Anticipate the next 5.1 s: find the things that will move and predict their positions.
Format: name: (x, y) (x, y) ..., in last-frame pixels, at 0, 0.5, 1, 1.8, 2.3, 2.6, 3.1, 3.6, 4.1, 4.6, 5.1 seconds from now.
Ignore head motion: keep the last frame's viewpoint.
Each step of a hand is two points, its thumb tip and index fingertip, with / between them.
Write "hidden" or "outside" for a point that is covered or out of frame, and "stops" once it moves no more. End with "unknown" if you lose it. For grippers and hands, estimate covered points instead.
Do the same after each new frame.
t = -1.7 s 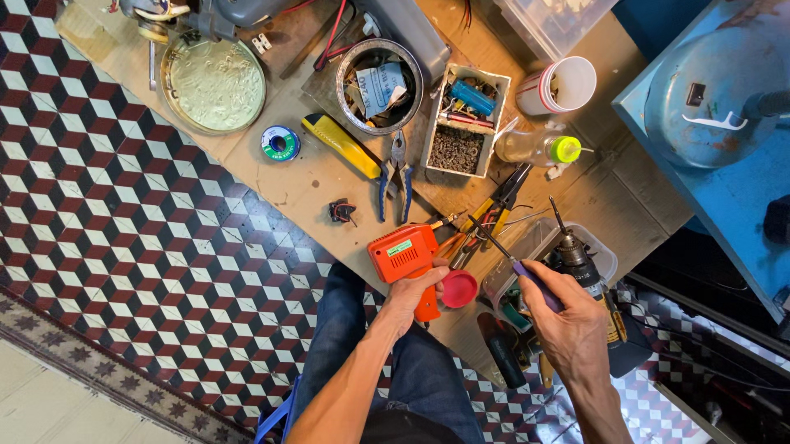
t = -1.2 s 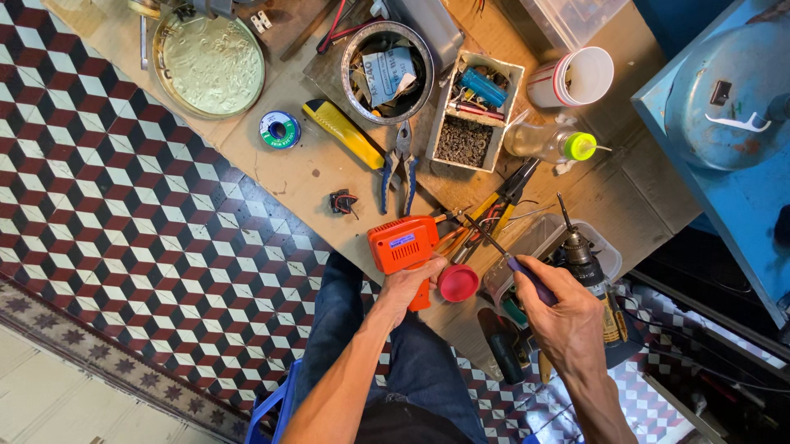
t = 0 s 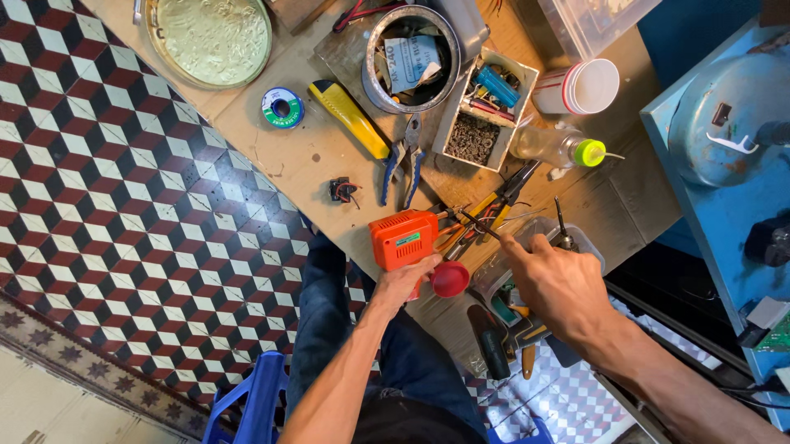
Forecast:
orange soldering gun: (405, 242) (403, 240) (402, 242) (406, 241) (406, 245) (440, 269) (445, 263) (436, 262) (435, 259) (430, 254) (426, 256)
metal file with purple handle: (500, 237) (485, 227) (482, 229) (491, 233) (511, 248) (551, 287) (515, 264) (502, 245) (505, 238) (502, 233) (495, 224)
left hand: (435, 258)/(435, 253) (433, 256)/(434, 255) (432, 257)/(429, 242) (436, 257)/(432, 248) (439, 269)/(438, 264) (420, 292)/(416, 245) (410, 266)/(418, 245) (401, 257)/(412, 242) (401, 246)/(411, 237) (397, 239)/(408, 230) (393, 242)/(407, 229)
right hand: (524, 275)/(506, 233) (513, 260)/(495, 224) (492, 251)/(490, 231) (496, 246)/(496, 233) (519, 273)/(525, 253) (555, 312)/(561, 295) (520, 287)/(523, 262) (508, 265)/(509, 244) (509, 255)/(510, 236) (506, 252)/(504, 231) (521, 250)/(504, 222)

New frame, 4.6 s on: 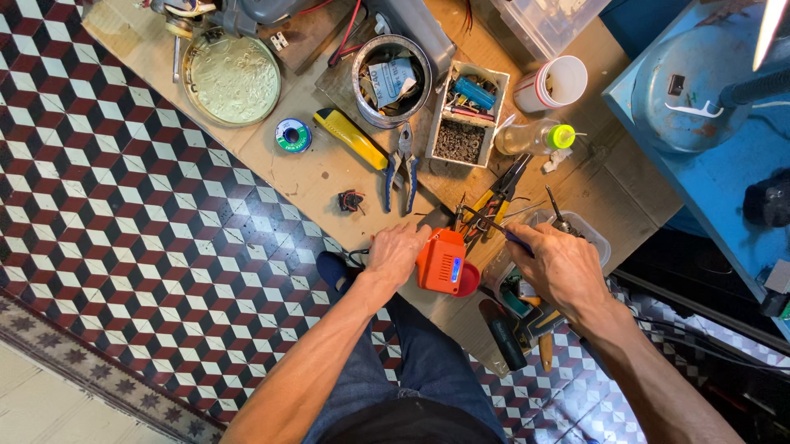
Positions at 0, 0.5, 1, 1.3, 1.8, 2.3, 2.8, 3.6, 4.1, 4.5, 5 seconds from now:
metal file with purple handle: (505, 232) (498, 224) (494, 222) (489, 223) (493, 220) (487, 214) (488, 220) (489, 220) (493, 225) stops
right hand: (510, 249)/(508, 230) (525, 246)/(507, 221) (527, 247)/(500, 221) (520, 248)/(496, 219) (496, 226)/(498, 219) (516, 236)/(499, 216) (519, 244)/(496, 214) (493, 232)/(495, 218) (498, 234)/(501, 229) (496, 234)/(500, 231) (523, 253)/(488, 224)

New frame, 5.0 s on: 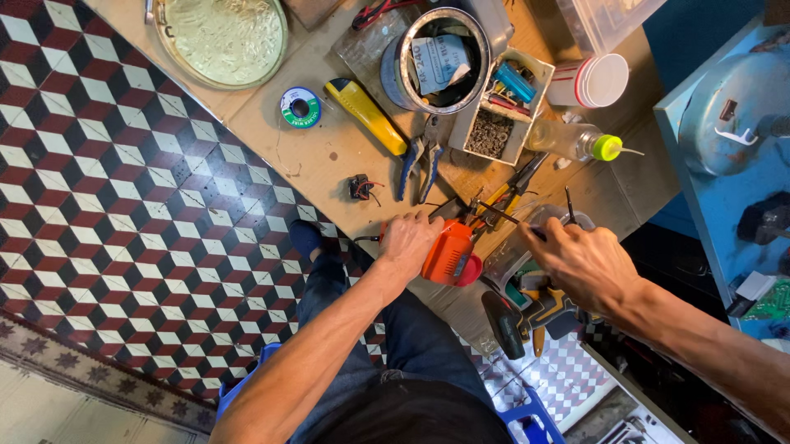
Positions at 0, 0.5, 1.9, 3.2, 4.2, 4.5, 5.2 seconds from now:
orange soldering gun: (447, 252) (446, 253) (547, 395) (536, 339) (484, 318) (463, 306) (455, 261)
metal file with purple handle: (517, 222) (515, 218) (625, 412) (617, 358) (543, 331) (522, 330) (565, 305)
left hand: (414, 244)/(427, 228) (416, 244)/(427, 231) (512, 415)/(528, 365) (481, 314)/(475, 306) (493, 341)/(489, 325) (487, 329)/(475, 308) (475, 284)/(460, 279)
right hand: (551, 253)/(515, 220) (539, 247)/(518, 214) (593, 430)/(583, 387) (590, 377)/(576, 346) (515, 338)/(511, 325) (509, 341)/(496, 334) (570, 330)/(574, 303)

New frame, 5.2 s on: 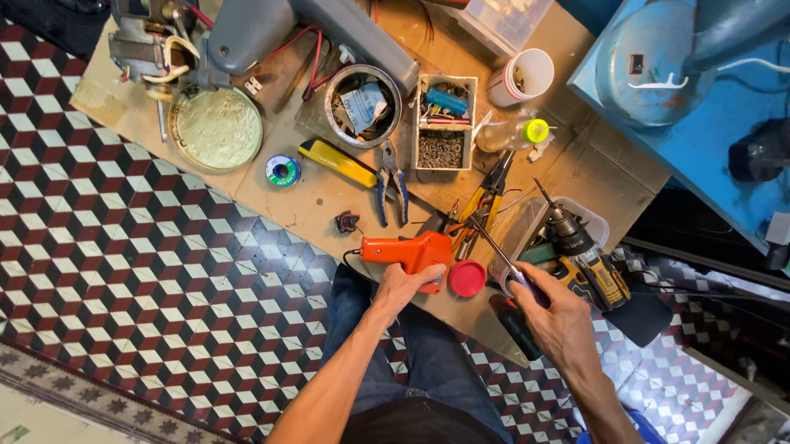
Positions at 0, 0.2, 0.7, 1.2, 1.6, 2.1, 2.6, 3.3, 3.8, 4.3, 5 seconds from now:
orange soldering gun: (422, 254) (426, 251) (428, 246) (429, 243) (430, 243) (432, 243) (432, 243) (424, 241) stops
metal file with purple handle: (511, 268) (514, 249) (513, 239) (506, 232) (505, 230) (506, 227) (502, 224) (476, 219) (472, 219) (472, 216) (478, 219)
left hand: (440, 269)/(433, 271) (444, 266)/(432, 262) (447, 259)/(436, 254) (448, 256)/(438, 250) (449, 257)/(439, 250) (451, 256)/(440, 249) (450, 258)/(437, 248) (444, 254)/(434, 240) stops
right hand: (517, 289)/(521, 266) (522, 266)/(522, 245) (521, 255)/(518, 237) (516, 248)/(514, 232) (518, 248)/(515, 231) (519, 246)/(517, 231) (512, 238)/(513, 227) (528, 244)/(498, 213) (518, 239)/(498, 212) (508, 229)/(506, 214) (511, 228)/(505, 217)

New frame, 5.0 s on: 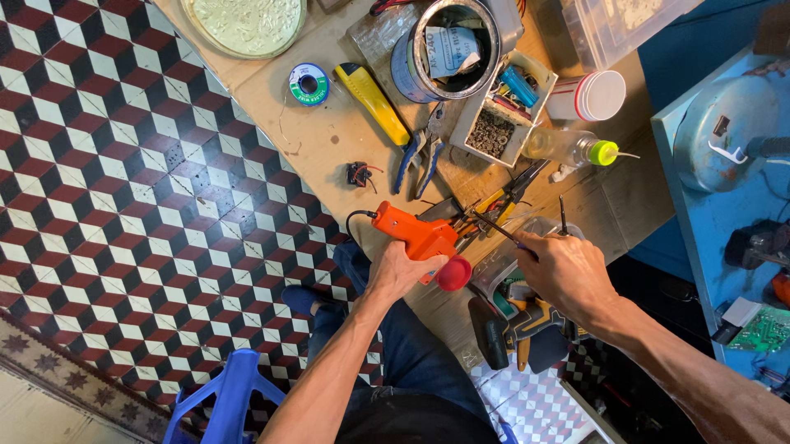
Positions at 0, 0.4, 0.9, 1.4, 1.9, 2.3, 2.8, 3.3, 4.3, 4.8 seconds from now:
orange soldering gun: (425, 237) (425, 238) (426, 238) (422, 249) (484, 296) (458, 326) (466, 331) (462, 333) (497, 428) outside
metal file with purple handle: (516, 242) (517, 242) (517, 238) (514, 265) (472, 258) (439, 253) stops
left hand: (443, 258)/(432, 240) (444, 259)/(432, 237) (445, 259)/(433, 242) (440, 274)/(428, 260) (500, 316)/(497, 315) (439, 403)/(430, 372) (421, 345)/(444, 286) (420, 347)/(440, 296) outside/(441, 431) outside
right hand: (522, 252)/(515, 238) (523, 254)/(519, 237) (525, 255)/(521, 235) (537, 292)/(537, 276) (511, 317)/(494, 293) (483, 350)/(470, 324) (488, 346)/(473, 319) (484, 348)/(468, 322) outside/(522, 425) outside

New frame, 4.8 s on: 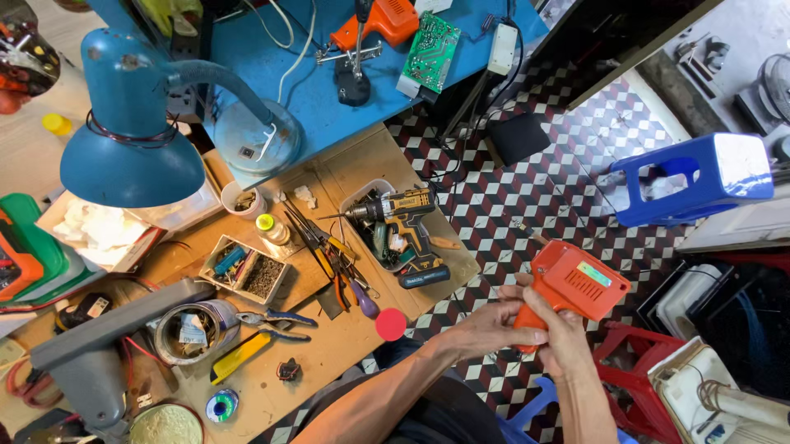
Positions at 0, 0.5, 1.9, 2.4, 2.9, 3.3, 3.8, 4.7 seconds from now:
orange soldering gun: (570, 284) (641, 212) (294, 298) (306, 294) (315, 292) (314, 292) (315, 293) (306, 301)
left hand: (544, 337)/(544, 323) (425, 322)/(406, 297) (265, 361)/(268, 347) (269, 356)/(272, 343) stops
right hand: (531, 293)/(523, 277) (611, 195)/(589, 199) (269, 326)/(271, 321) (287, 317)/(284, 315) (297, 310)/(294, 310) (296, 312)/(294, 312) (300, 311)/(296, 312) (277, 331)/(285, 318)

